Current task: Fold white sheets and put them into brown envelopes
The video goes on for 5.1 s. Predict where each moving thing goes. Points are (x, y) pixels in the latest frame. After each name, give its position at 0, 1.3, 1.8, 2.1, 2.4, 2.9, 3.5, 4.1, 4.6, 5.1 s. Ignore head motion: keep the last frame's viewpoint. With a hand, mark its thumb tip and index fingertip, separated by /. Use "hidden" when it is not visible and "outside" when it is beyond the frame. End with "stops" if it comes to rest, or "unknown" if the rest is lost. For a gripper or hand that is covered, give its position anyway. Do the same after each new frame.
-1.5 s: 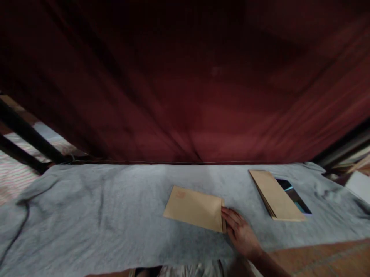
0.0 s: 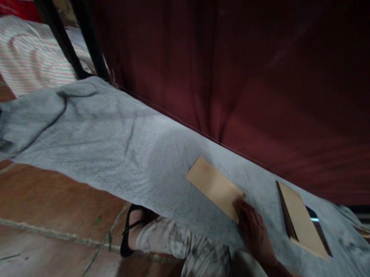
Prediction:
white paper sheet: hidden hidden hidden (167, 157) (165, 155) (165, 155) (165, 155) (160, 154) (229, 135) (281, 209)
brown envelope: (216, 189) (216, 189) (216, 189) (216, 189) (216, 189) (218, 185) (229, 187) (255, 191) stops
right hand: (244, 221)/(239, 207) (245, 222)/(238, 206) (246, 221)/(239, 204) (247, 221)/(238, 208) (246, 223)/(237, 210) (244, 221)/(235, 209) (238, 217)/(234, 203) (242, 226)/(236, 210) (258, 217)/(246, 206) (319, 247)/(289, 235)

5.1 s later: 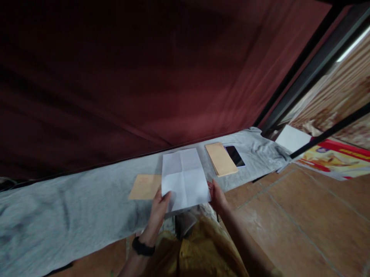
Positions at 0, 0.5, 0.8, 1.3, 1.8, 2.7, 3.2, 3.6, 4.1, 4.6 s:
white paper sheet: (183, 178) (186, 187) (187, 186) (183, 172) (181, 149) (183, 179) stops
left hand: (171, 192)/(170, 189) (160, 198)/(163, 190) (165, 201)/(176, 190) (168, 188)/(172, 185) (157, 149)/(156, 151) (174, 179)/(175, 171) (182, 195)/(181, 183) (187, 198)/(188, 186) (182, 213)/(184, 196) (174, 208)/(181, 203)
right hand: (210, 180)/(200, 185) (206, 196)/(207, 186) (209, 193)/(207, 192) (205, 180)/(204, 176) (210, 140)/(209, 141) (193, 179)/(190, 171) (196, 183)/(195, 173) (197, 184)/(196, 174) (199, 186)/(196, 177) (208, 204)/(199, 192)

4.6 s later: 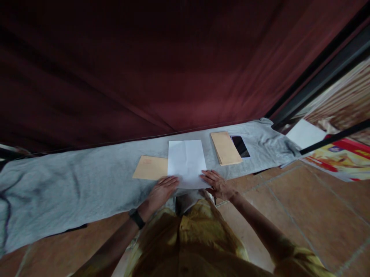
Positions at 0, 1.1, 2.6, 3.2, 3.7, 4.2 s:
white paper sheet: (187, 164) (185, 161) (184, 160) (185, 161) (186, 160) (190, 150)
left hand: (175, 190)/(182, 186) (168, 172)/(170, 172) (178, 169)/(174, 159) (172, 169)/(170, 163) (172, 169)/(172, 167) (166, 163)/(164, 158)
right hand: (208, 190)/(200, 178) (202, 171)/(200, 171) (191, 167)/(192, 157) (193, 167)/(195, 158) (185, 178)/(183, 166) (201, 154)/(196, 154)

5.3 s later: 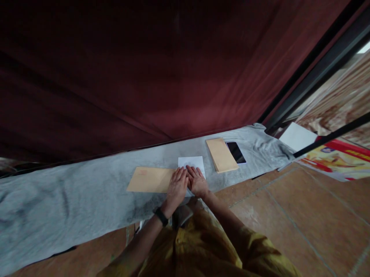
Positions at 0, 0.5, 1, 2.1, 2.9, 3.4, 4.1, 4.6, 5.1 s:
left hand: (186, 179)/(186, 172) (191, 180)/(185, 169) (191, 181)/(186, 169) (189, 177)/(185, 166) (184, 195)/(186, 184) (185, 192)/(187, 189) (185, 196)/(186, 194) (183, 177)/(180, 180) (181, 175)/(179, 174)
right hand: (186, 180)/(184, 171) (196, 172)/(197, 163) (196, 173)/(199, 163) (198, 189)/(199, 177) (208, 189)/(201, 182) (207, 186)/(202, 184) (204, 189)/(202, 187) (206, 177)/(207, 181) (205, 173)/(207, 176)

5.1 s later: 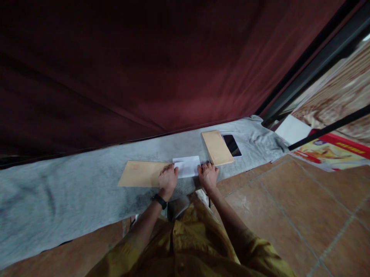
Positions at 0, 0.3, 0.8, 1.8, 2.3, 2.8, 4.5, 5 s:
white paper sheet: (187, 167) (186, 166) (186, 167) (186, 166) (185, 166) (185, 167) (189, 178) (188, 169)
left hand: (176, 169)/(173, 168) (175, 166)/(173, 167) (175, 163)/(172, 166) (191, 180)/(190, 167) (191, 183)/(190, 170) (185, 194)/(179, 180) (157, 194)/(161, 167) (160, 191)/(162, 164)
right hand: (199, 167)/(202, 170) (199, 165)/(202, 168) (198, 163)/(201, 166) (198, 165)/(200, 165) (187, 168)/(188, 160) (185, 172)/(190, 159) (196, 177)/(198, 176) (193, 171)/(195, 168)

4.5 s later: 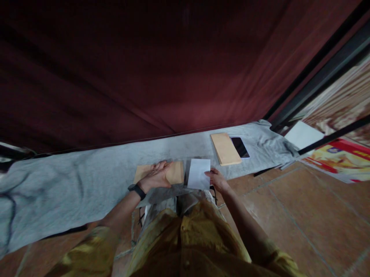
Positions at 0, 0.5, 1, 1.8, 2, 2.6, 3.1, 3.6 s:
white paper sheet: (199, 174) (198, 165) (192, 165) (193, 166) (193, 166) (194, 164) stops
right hand: (206, 172)/(207, 173) (203, 167)/(205, 165) (196, 170)/(195, 165) (196, 170)/(196, 170) (198, 169)/(199, 168) (197, 168)/(198, 164) (196, 165)/(196, 163) (194, 166)/(195, 165)

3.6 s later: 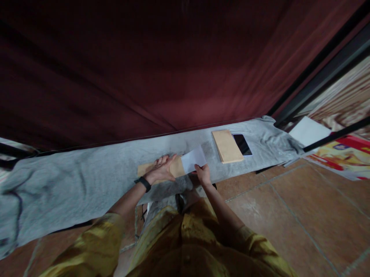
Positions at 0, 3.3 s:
right hand: (195, 164)/(196, 163) (189, 170)/(186, 170)

